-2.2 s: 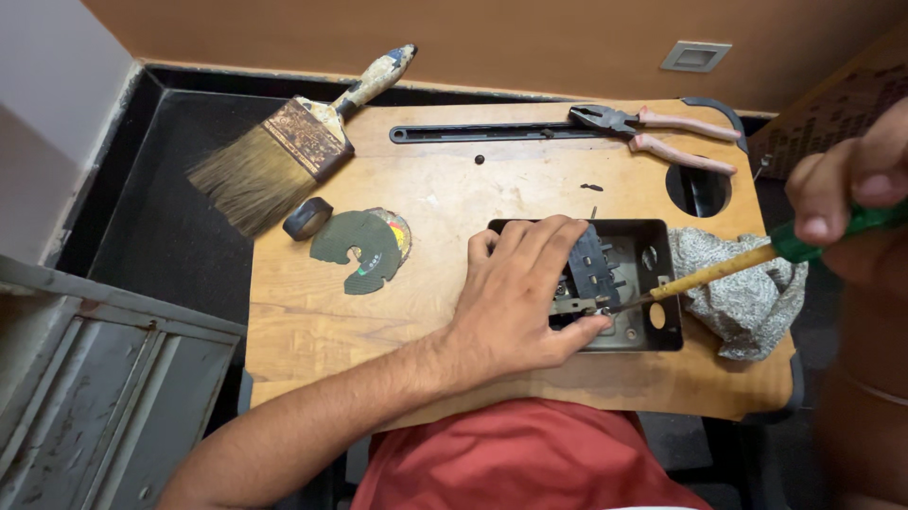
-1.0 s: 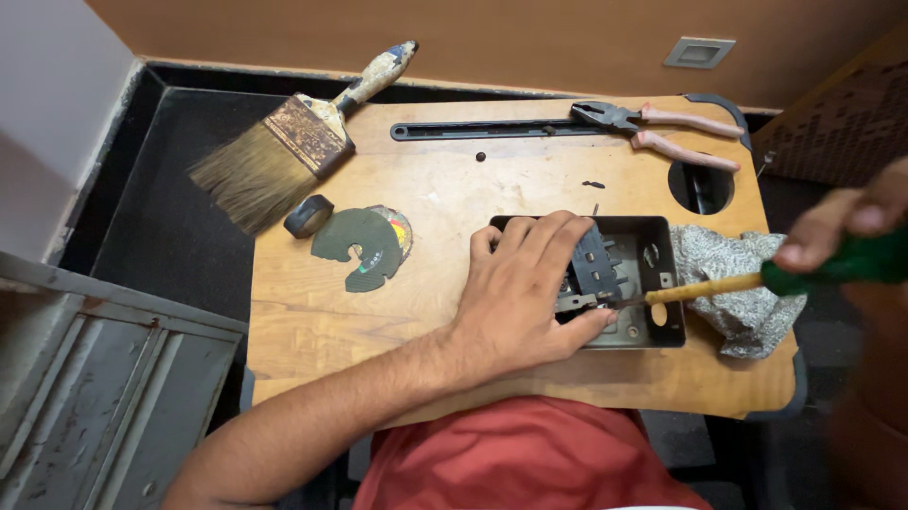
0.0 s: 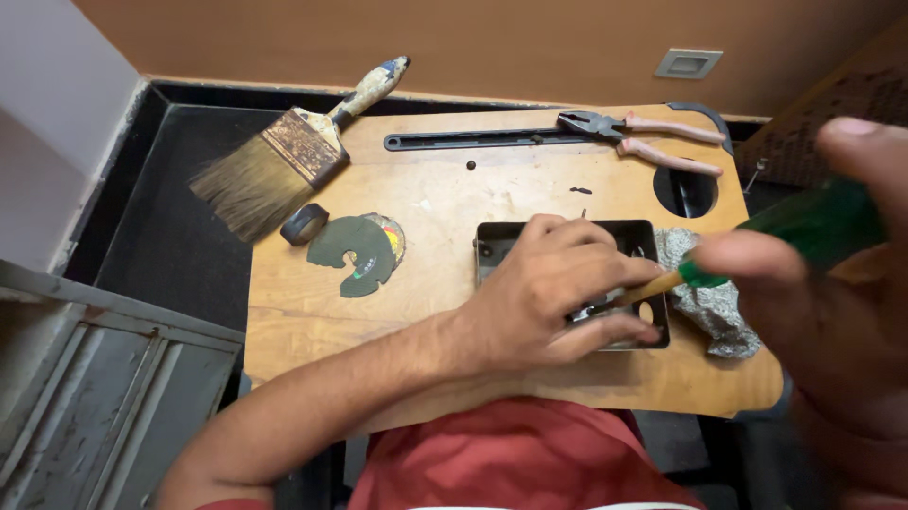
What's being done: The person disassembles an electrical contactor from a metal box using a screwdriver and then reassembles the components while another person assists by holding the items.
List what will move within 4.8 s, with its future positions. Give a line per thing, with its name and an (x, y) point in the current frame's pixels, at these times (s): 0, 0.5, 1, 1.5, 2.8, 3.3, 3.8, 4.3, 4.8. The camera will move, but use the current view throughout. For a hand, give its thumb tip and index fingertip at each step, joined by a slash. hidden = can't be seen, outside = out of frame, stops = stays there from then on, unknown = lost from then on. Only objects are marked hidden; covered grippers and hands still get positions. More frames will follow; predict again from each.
green-handled screwdriver with yellow shaft: (692, 272) (688, 274) (677, 290) (673, 283) (712, 302) (690, 311) (662, 303) (666, 274) (658, 258)
black electrical contactor: (582, 306) (579, 290) (576, 276) (572, 272) stops
left hand: (644, 341)/(656, 274) (648, 319)/(651, 289) (586, 321)/(576, 223) (583, 322)/(585, 241) (596, 315)/(582, 239) stops
right hand: (728, 241)/(829, 157) (793, 262)/(838, 188) (739, 314)/(780, 208) (717, 288)/(814, 190) (833, 275)/(783, 317) (796, 337)/(800, 311) (858, 323)/(767, 305) (732, 265)/(793, 186) (702, 242)/(777, 153)

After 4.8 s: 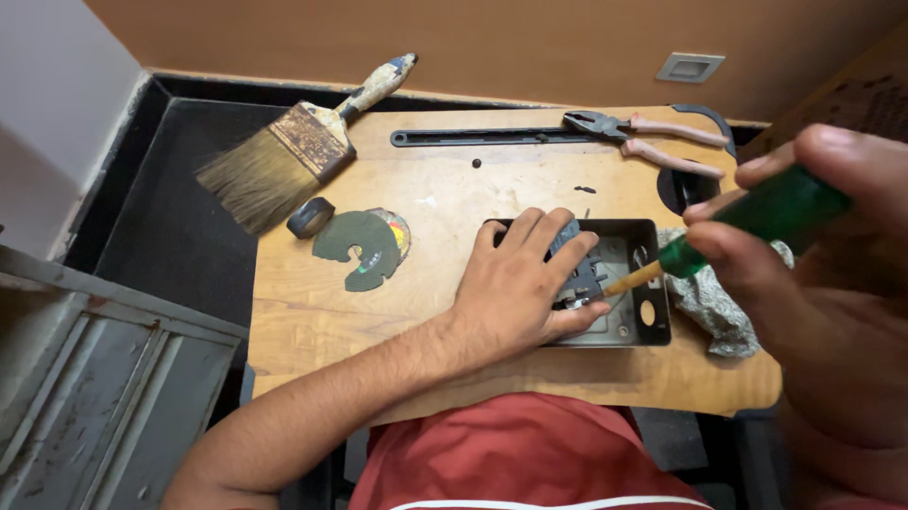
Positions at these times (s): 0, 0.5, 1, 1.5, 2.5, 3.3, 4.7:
green-handled screwdriver with yellow shaft: (672, 261) (670, 264) (662, 275) (660, 263) (661, 254) (668, 277) (703, 232)
right hand: (716, 246)/(798, 159) (699, 281)/(774, 182) (707, 277)/(773, 180) (678, 270)/(780, 179) (682, 259)/(793, 152) (705, 285)/(764, 172) (664, 263)/(791, 157)

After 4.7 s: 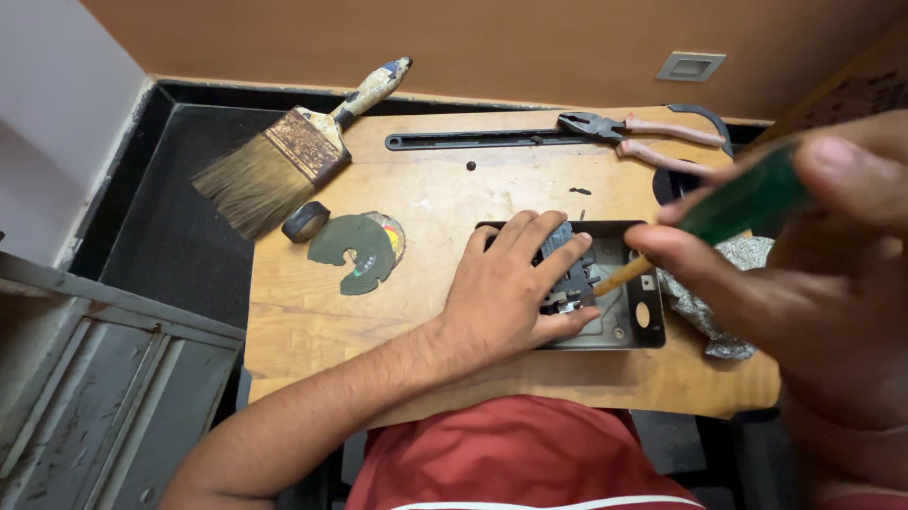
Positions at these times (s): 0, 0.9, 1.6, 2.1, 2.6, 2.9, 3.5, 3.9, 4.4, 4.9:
green-handled screwdriver with yellow shaft: (684, 234) (643, 267) (649, 249) (640, 260) (652, 267) (655, 260) (876, 261) (757, 248) (701, 266) (706, 267)
black electrical contactor: (569, 275) (569, 275) (569, 272) (568, 274) (568, 274) (566, 273) (564, 273) (578, 255) (596, 257) (606, 255)
left hand: (590, 317)/(582, 238) (590, 318)/(580, 239) (590, 317)/(580, 238) (590, 317)/(580, 240) (591, 318)/(580, 238) (581, 321)/(581, 239) (579, 321)/(584, 237) (583, 303)/(576, 197) (588, 335)/(571, 202) (581, 327)/(556, 171)
right hand: (650, 264)/(761, 160) (674, 266)/(723, 189) (677, 251)/(779, 169) (655, 274)/(744, 180) (683, 272)/(754, 189) (676, 241)/(820, 184) (875, 169)/outside (719, 235)/(712, 166) (622, 339)/(647, 193) (627, 322)/(658, 192)

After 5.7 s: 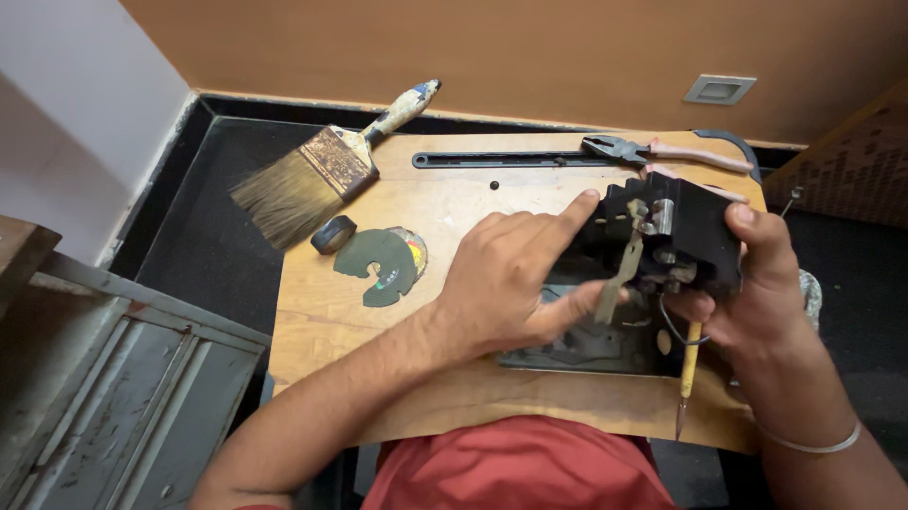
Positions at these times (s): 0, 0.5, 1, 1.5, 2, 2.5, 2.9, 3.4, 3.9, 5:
green-handled screwdriver with yellow shaft: (692, 340) (684, 355) (693, 356) (697, 368) (695, 368) (663, 350) (669, 351) (740, 369) (720, 327) (721, 296)
black electrical contactor: (664, 238) (656, 250) (674, 253) (688, 271) (694, 268) (701, 250) (705, 255) (684, 304) (632, 303) (611, 301)
left hand: (610, 296)/(589, 190) (604, 223)/(581, 235) (616, 345)/(639, 191) (640, 347)/(670, 205) (645, 355)/(663, 204) (661, 289)/(650, 216) (667, 301)/(658, 221) (642, 372)/(657, 211) (622, 361)/(617, 230) (605, 360)/(589, 236)
right hand: (740, 206)/(655, 168) (728, 214)/(647, 175) (727, 196)/(649, 202) (730, 221)/(675, 185) (748, 206)/(665, 190) (775, 203)/(670, 175) (782, 218)/(696, 179) (748, 203)/(666, 182) (719, 206)/(656, 201) (709, 257)/(672, 227)

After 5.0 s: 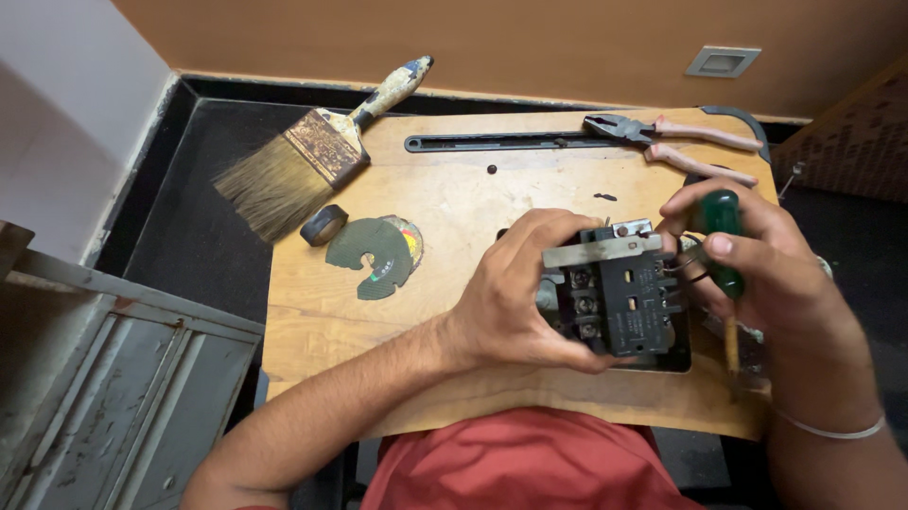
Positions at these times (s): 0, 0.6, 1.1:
right hand: (716, 243)/(676, 212) (657, 372)/(667, 207) (657, 356)/(656, 221)

